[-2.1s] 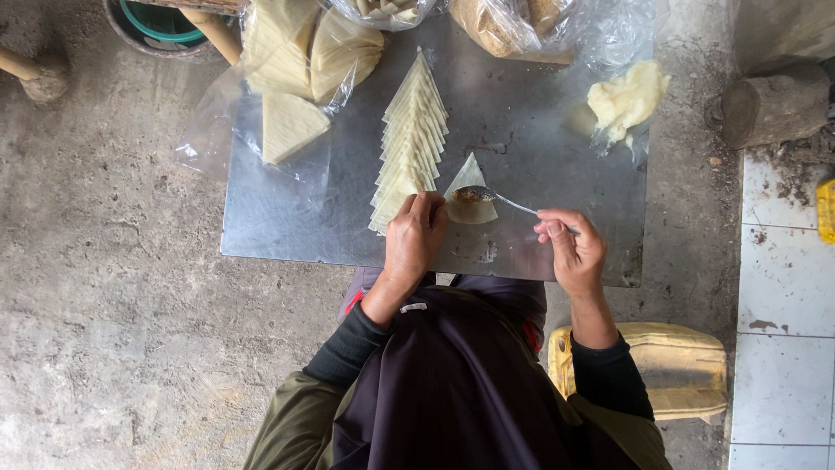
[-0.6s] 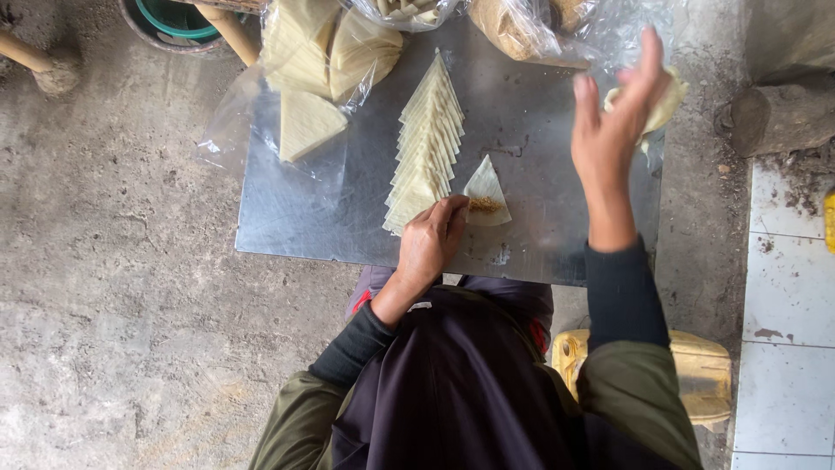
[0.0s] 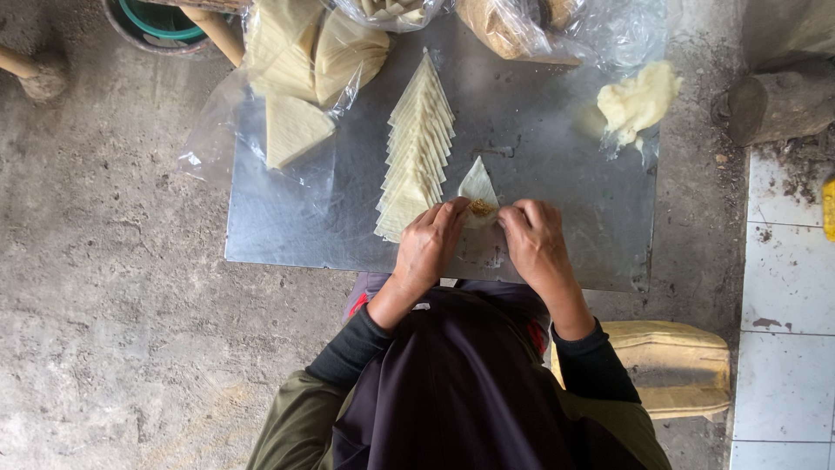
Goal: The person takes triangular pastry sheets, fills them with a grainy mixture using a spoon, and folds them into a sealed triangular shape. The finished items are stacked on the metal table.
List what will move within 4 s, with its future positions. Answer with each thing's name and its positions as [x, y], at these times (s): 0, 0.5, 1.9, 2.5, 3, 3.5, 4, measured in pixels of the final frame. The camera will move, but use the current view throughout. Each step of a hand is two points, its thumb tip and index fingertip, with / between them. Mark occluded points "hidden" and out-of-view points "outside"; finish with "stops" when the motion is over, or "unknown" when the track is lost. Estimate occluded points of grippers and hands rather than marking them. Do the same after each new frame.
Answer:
triangular pastry sheet: [479, 195] [478, 189] [475, 186] [476, 181] stops
left hand: [462, 217]/[463, 198] [465, 219]/[465, 202] [466, 231]/[469, 209] [466, 209]/[468, 200] [466, 192]/[461, 182] [461, 201]/[461, 194] [455, 190]/[457, 183]
right hand: [498, 219]/[501, 215] [498, 218]/[496, 209] [482, 219]/[479, 209] [485, 207]/[483, 198] [477, 196]/[480, 188] [478, 203]/[479, 196] [479, 199]/[483, 191]

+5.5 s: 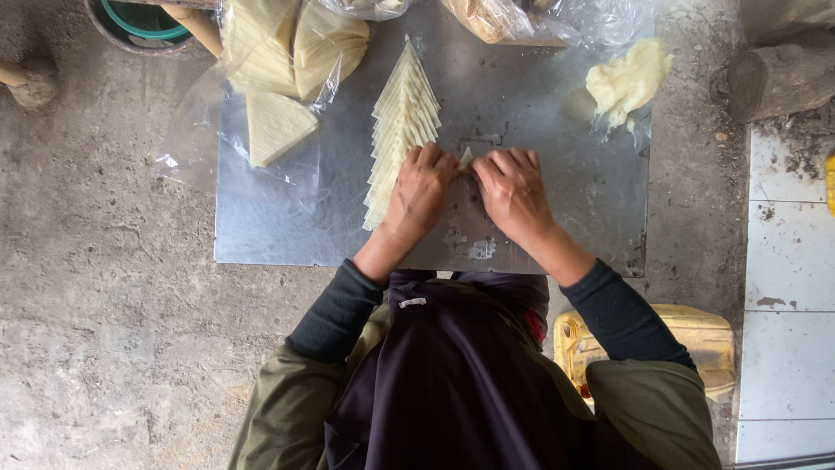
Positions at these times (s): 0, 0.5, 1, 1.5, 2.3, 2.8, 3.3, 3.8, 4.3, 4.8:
triangular pastry sheet: [466, 163] [463, 183] [468, 174] [403, 7] hidden hidden hidden hidden hidden hidden
triangular pastry sheet: [380, 206] [380, 206] [380, 206] [380, 206] [418, 186] [477, 169] [460, 190] [480, 153] [483, 121] [465, 204]
triangular pastry sheet: hidden hidden hidden hidden [413, 197] [463, 200] [455, 214] [438, 217] [421, 163] [401, 186]
left hand: [444, 174]/[452, 163] [448, 182]/[455, 160] [373, 233]/[357, 216] [383, 226]/[374, 221] [386, 204]/[382, 197] [435, 218]/[416, 187] [469, 221]/[447, 183] [440, 226]/[429, 202] [407, 159]/[412, 153] [392, 204]/[376, 188]
right hand: [477, 172]/[477, 168] [454, 206]/[478, 155] [476, 185]/[477, 168] [417, 10]/[424, 6] [436, 188]/[434, 177] [487, 168]/[488, 160] [464, 199]/[463, 190] [492, 141]/[490, 139] [502, 138]/[497, 134] [458, 241]/[463, 218]

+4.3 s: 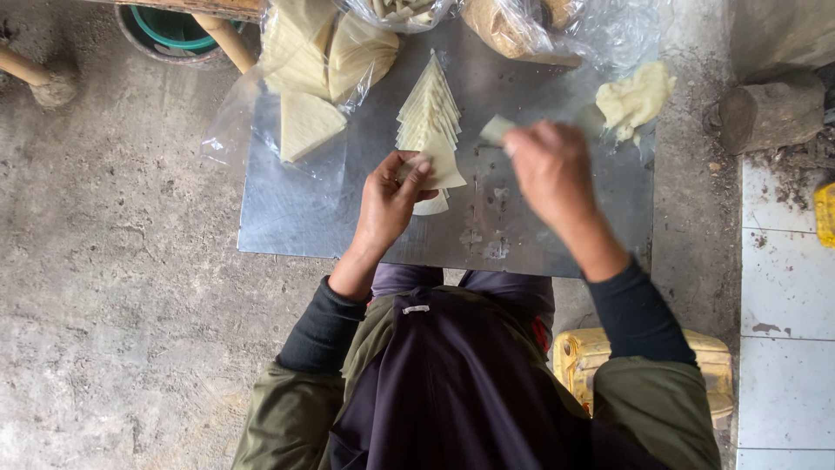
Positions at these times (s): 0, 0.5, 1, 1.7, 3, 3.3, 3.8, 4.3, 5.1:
metal spoon: hidden hidden hidden [594, 21] [515, 229] [507, 235] [521, 214] hidden hidden
triangular pastry sheet: [498, 132] [477, 211] [481, 212] [473, 215] stops
triangular pastry sheet: [440, 167] [422, 186] stops
left hand: [425, 165]/[429, 160] [409, 206]/[394, 189] [462, 226]/[448, 228] [455, 226]/[445, 219] [445, 225]/[439, 219] [444, 227]/[439, 218] [445, 227]/[440, 219] [451, 228]/[445, 215] [457, 235]/[454, 223]
right hand: [515, 149]/[511, 145] [469, 246]/[476, 223] [559, 53]/[570, 30] [635, 36]/[622, 34] [562, 250]/[551, 238] [548, 265]/[542, 253] [572, 254]/[562, 244] [589, 12]/outside [496, 244]/[496, 235]

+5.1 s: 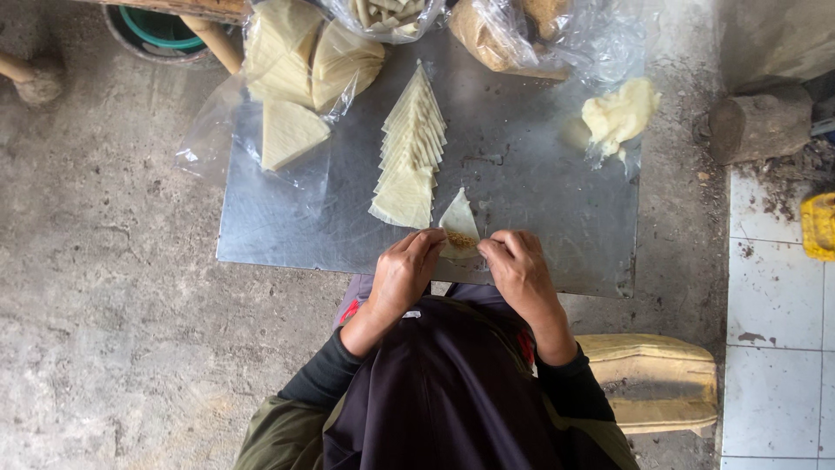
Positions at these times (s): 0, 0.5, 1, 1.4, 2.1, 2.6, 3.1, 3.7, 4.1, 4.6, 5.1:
left hand: [442, 245]/[440, 233] [444, 245]/[439, 235] [445, 244]/[441, 234] [446, 255]/[442, 235] [453, 247]/[444, 229] [453, 249]/[446, 233] [454, 245]/[446, 235] [449, 245]/[443, 236] [445, 239]/[444, 222] [450, 239]/[445, 228] [453, 260]/[451, 232]
right hand: [483, 254]/[482, 245] [475, 256]/[483, 250] [472, 252]/[481, 245] [481, 256]/[491, 245] [487, 248]/[494, 231] [478, 244]/[482, 240] [480, 250]/[484, 237] [473, 259]/[476, 244] [477, 246]/[478, 230] [466, 245]/[463, 232] [467, 249]/[461, 238]

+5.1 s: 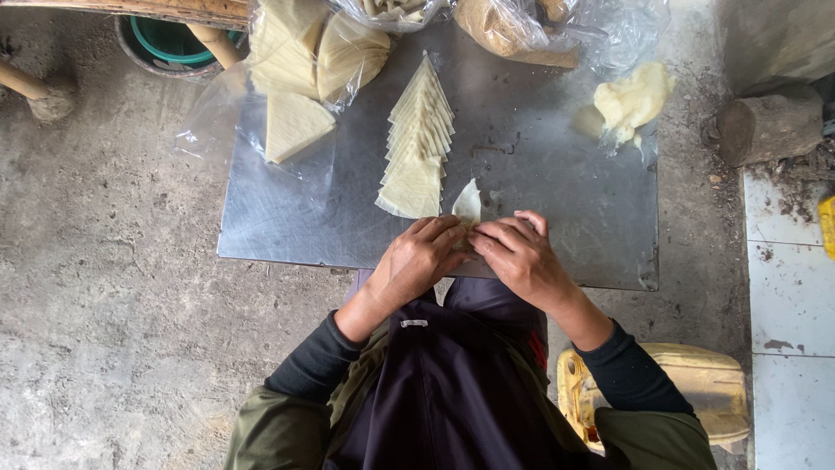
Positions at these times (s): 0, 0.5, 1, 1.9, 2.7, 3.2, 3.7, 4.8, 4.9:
triangular pastry sheet: [467, 208] [467, 207] [468, 203] [469, 203] [469, 200] [469, 198] [467, 195] [469, 164] [466, 165]
left hand: [464, 259]/[461, 229] [459, 261]/[460, 229] [460, 220]/[453, 212] [454, 221]/[452, 215] [456, 214]/[451, 209] [458, 214]/[457, 206] [450, 200]/[452, 190] [401, 214]/[392, 204] [401, 214]/[393, 204]
right hand: [478, 248]/[471, 236] [476, 241]/[472, 232] [476, 218]/[477, 212] [470, 231]/[474, 221] [473, 217]/[474, 213] [474, 212]/[473, 206] [467, 218]/[473, 193] [479, 176]/[484, 148] [479, 171]/[479, 160]

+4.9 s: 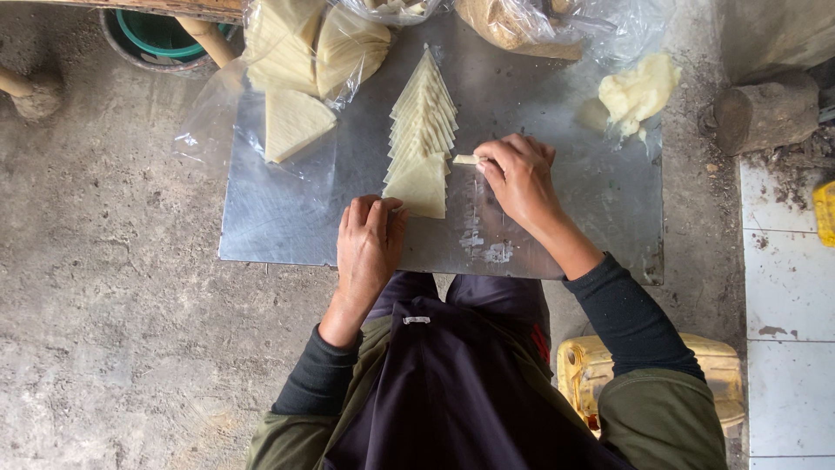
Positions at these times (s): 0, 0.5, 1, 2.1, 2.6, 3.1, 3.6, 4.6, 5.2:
metal spoon: [590, 21] [590, 21] [590, 21] hidden hidden hidden [603, 11] [628, 6] [523, 207]
triangular pastry sheet: [420, 191] [420, 191] [420, 191] [481, 146] [481, 184] [485, 198] stops
left hand: [404, 211]/[395, 201] [400, 200]/[383, 186] [401, 204]/[393, 192] [412, 192]/[405, 189] [452, 199]/[444, 178] [456, 209]/[450, 203] [459, 211]/[457, 203] [459, 210]/[455, 201] [450, 209]/[442, 195]
right hand: [480, 165]/[481, 155] [481, 150]/[479, 144] outside [500, 134]/[501, 120] [468, 220]/[469, 207] [580, 44]/[616, 7] [635, 12]/[626, 14] [670, 11]/[660, 9] [564, 228]/[553, 219]

